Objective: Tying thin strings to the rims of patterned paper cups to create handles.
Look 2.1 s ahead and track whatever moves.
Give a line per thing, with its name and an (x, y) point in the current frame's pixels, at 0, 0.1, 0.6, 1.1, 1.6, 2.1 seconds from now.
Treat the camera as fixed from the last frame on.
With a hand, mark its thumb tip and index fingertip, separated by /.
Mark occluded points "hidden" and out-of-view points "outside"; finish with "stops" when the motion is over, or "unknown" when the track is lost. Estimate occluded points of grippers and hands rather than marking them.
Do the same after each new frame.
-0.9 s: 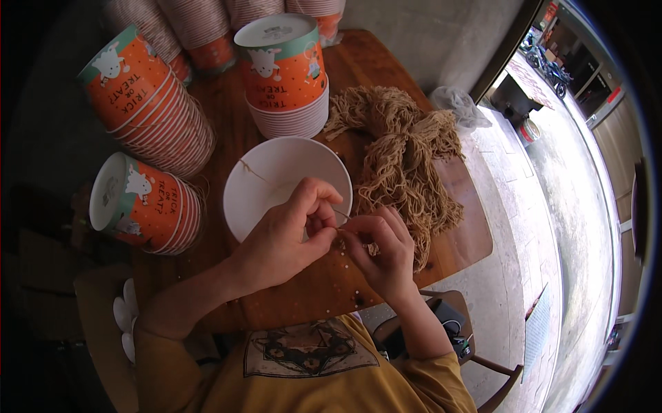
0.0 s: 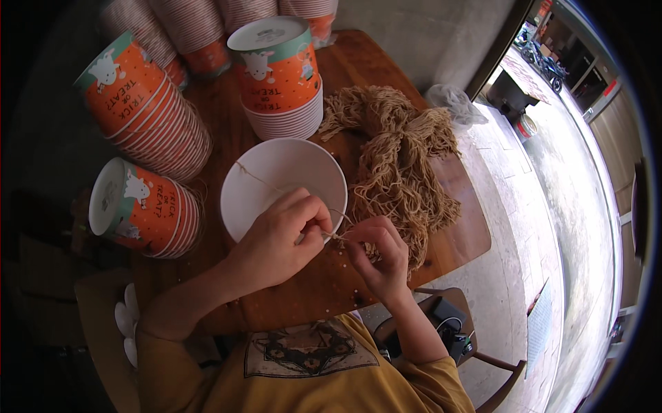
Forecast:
paper cup with white interior: (283, 191) (283, 191) (283, 191) (287, 196) (286, 204) (291, 202)
thin tan handle string: (337, 217) (337, 217) (340, 217) (343, 225) (332, 231) (279, 217)
left hand: (314, 228)/(319, 226) (319, 230)/(324, 225) (328, 231)/(331, 214) (321, 239)/(323, 228) (288, 272)/(292, 261) (273, 230)/(267, 227)
right hand: (346, 247)/(352, 236) (343, 252)/(351, 230) (340, 239)/(344, 226) (342, 246)/(345, 237) (359, 237)/(343, 217) (290, 214)/(296, 208)

